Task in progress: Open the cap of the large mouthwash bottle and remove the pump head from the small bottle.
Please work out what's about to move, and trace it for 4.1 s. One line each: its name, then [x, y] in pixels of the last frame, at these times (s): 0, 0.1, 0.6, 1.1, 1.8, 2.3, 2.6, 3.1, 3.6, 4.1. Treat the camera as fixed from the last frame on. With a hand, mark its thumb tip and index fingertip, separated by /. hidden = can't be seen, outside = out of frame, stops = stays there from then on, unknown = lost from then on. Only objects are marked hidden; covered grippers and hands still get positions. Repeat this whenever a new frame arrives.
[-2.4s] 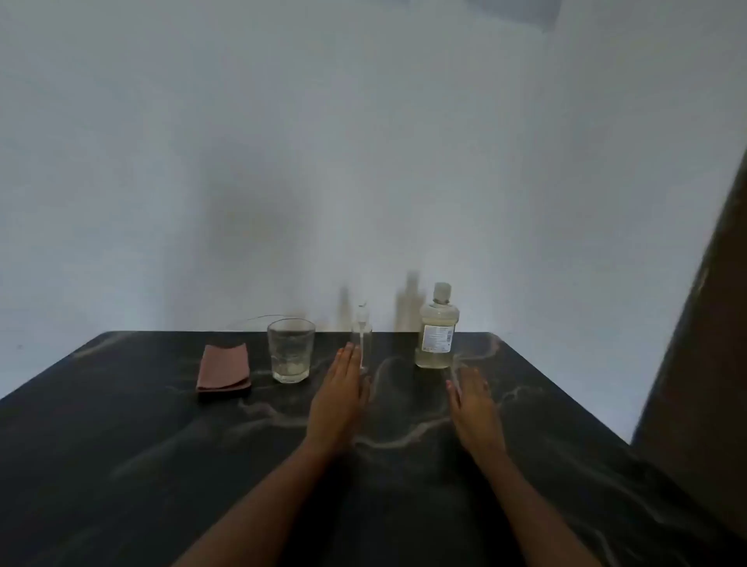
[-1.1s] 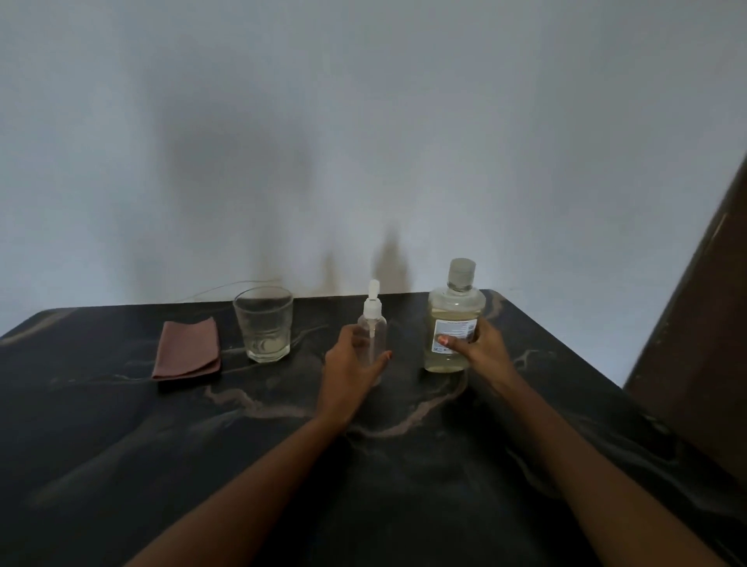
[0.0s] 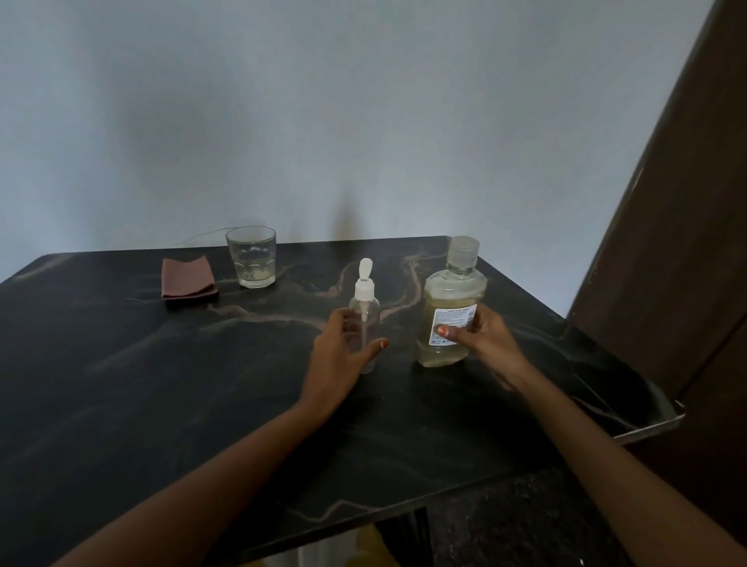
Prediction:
left hand: [388, 340]/[364, 311] [388, 342]/[361, 311] [383, 327]/[371, 301] [479, 318]/[437, 272] [461, 323]/[446, 300] stops
right hand: [436, 327]/[444, 303] [436, 328]/[445, 304] [437, 326]/[449, 298] [471, 254]/[465, 237] [444, 252]/[444, 228] [436, 242]/[446, 224] [455, 250]/[443, 226] [444, 246]/[446, 227] [460, 249]/[451, 227] [467, 243]/[451, 224]

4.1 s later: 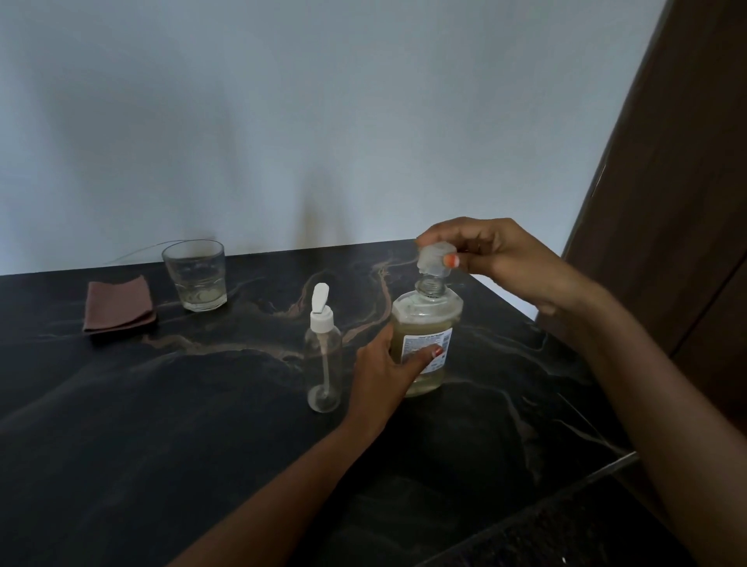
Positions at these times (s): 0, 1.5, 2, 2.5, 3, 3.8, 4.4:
translucent mouthwash cap: [435, 260] [499, 368] [493, 370] stops
left hand: [437, 348]/[419, 325] [432, 352]/[424, 328] [431, 350]/[418, 323] [403, 368]/[382, 321] [331, 371]/[292, 312] [343, 366]/[326, 324] [339, 365]/[326, 322]
right hand: [438, 260]/[418, 241] [488, 375]/[500, 346] [480, 377]/[499, 335] [409, 346]/[414, 328] [311, 333]/[338, 290] [313, 318]/[313, 298] [312, 312]/[327, 296]

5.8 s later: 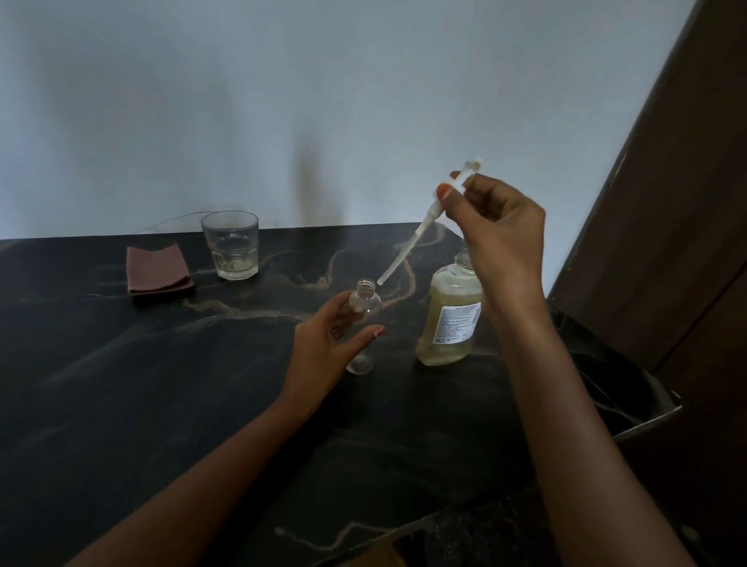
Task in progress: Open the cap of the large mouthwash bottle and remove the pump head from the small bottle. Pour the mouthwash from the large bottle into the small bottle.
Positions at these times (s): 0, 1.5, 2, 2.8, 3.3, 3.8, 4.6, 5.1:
large Listerine mouthwash bottle: [452, 310] [452, 310] [452, 310] [456, 306] [465, 308] [454, 290] [441, 278] [437, 275]
small clear plastic bottle: [362, 327] [363, 328] [363, 328] [363, 329] [357, 321] [350, 317] [355, 325] [356, 329]
white pump head with tube: [449, 191] [547, 362] [536, 361] stops
left hand: [384, 335]/[365, 298] [383, 332]/[362, 284] [379, 332]/[366, 293] [382, 333]/[369, 296] [376, 323]/[363, 287] [375, 317]/[361, 271] [382, 328]/[372, 281] [384, 329]/[374, 285]
right hand: [442, 181]/[453, 170] [552, 335]/[565, 350] [444, 303]/[503, 275] [423, 312]/[471, 287] [438, 296]/[456, 279] [431, 297]/[445, 266] [428, 304]/[430, 262] [429, 299]/[426, 263]

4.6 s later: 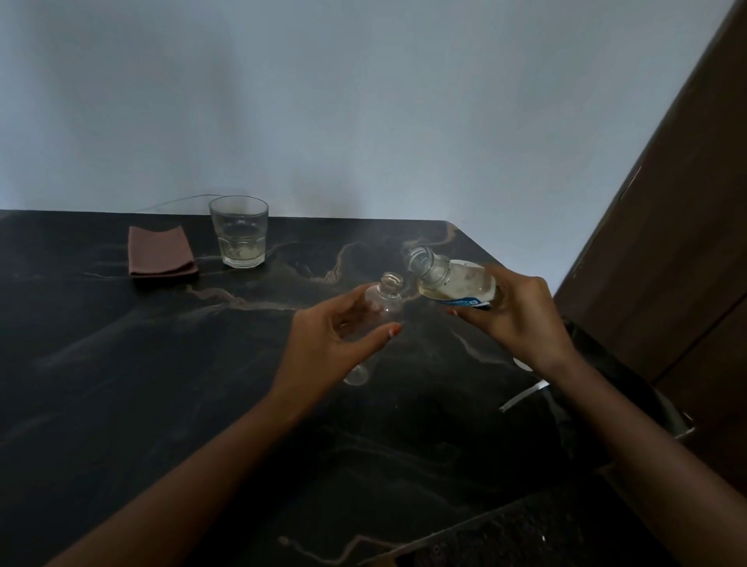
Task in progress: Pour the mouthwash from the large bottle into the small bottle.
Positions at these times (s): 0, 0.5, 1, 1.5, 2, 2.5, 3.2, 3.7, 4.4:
large Listerine mouthwash bottle: [465, 284] [462, 281] [463, 276] [466, 275] [467, 272] [469, 269] stops
right hand: [446, 310]/[451, 265] [448, 304]/[448, 266] [449, 296]/[447, 260] [455, 291]/[453, 257] [455, 288]/[452, 253] [457, 285]/[453, 251] [461, 283]/[458, 248] [464, 280]/[461, 243] [467, 278]/[463, 243]

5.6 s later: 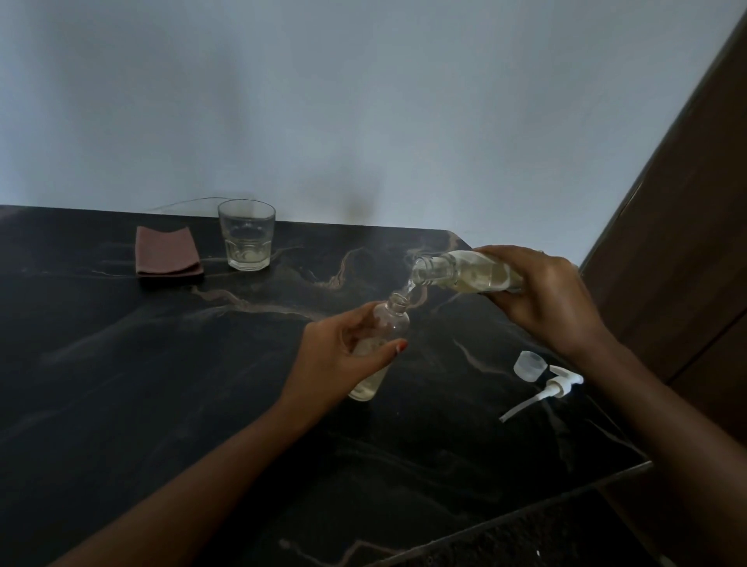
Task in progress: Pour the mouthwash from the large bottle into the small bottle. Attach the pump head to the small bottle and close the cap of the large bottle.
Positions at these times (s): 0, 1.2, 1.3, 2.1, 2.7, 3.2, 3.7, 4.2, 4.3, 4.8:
large Listerine mouthwash bottle: [479, 272] [478, 270] [478, 271] [466, 285] [469, 305] [485, 324] stops
left hand: [409, 345]/[407, 304] [405, 344]/[406, 305] [406, 343]/[408, 305] [406, 348]/[404, 305] [408, 354]/[400, 311] [406, 345]/[395, 308] [412, 351]/[397, 307] [410, 349]/[397, 310] stops
right hand: [478, 285]/[474, 249] [481, 282]/[476, 245] [480, 283]/[477, 246] [461, 298]/[459, 263] [448, 317]/[461, 285] [475, 329]/[471, 302] [477, 332]/[470, 305] [496, 323]/[495, 310] [519, 323]/[514, 315] [558, 359]/[567, 378]

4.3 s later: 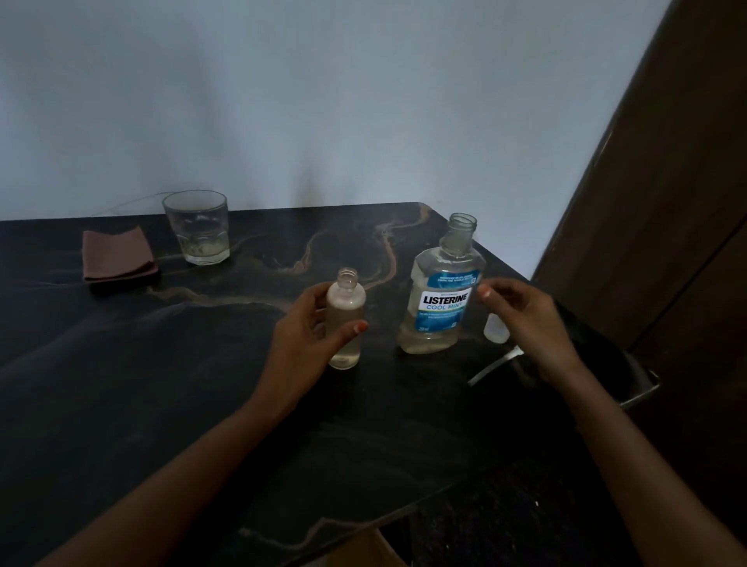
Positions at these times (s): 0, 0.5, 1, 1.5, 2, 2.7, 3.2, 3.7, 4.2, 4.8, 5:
white pump head with tube: [517, 351] [530, 351] [528, 352] [533, 269] [326, 128] [285, 224] [268, 230] [306, 245] [300, 246] stops
right hand: [481, 285]/[476, 279] [525, 318]/[537, 336] [521, 326]/[527, 345] [517, 227]/[541, 236] [405, 149]/[431, 149] [342, 256]/[354, 243] [350, 265]/[356, 237] [333, 288]/[352, 263] [337, 284]/[348, 257] [335, 284]/[343, 254] [346, 279]/[338, 254]

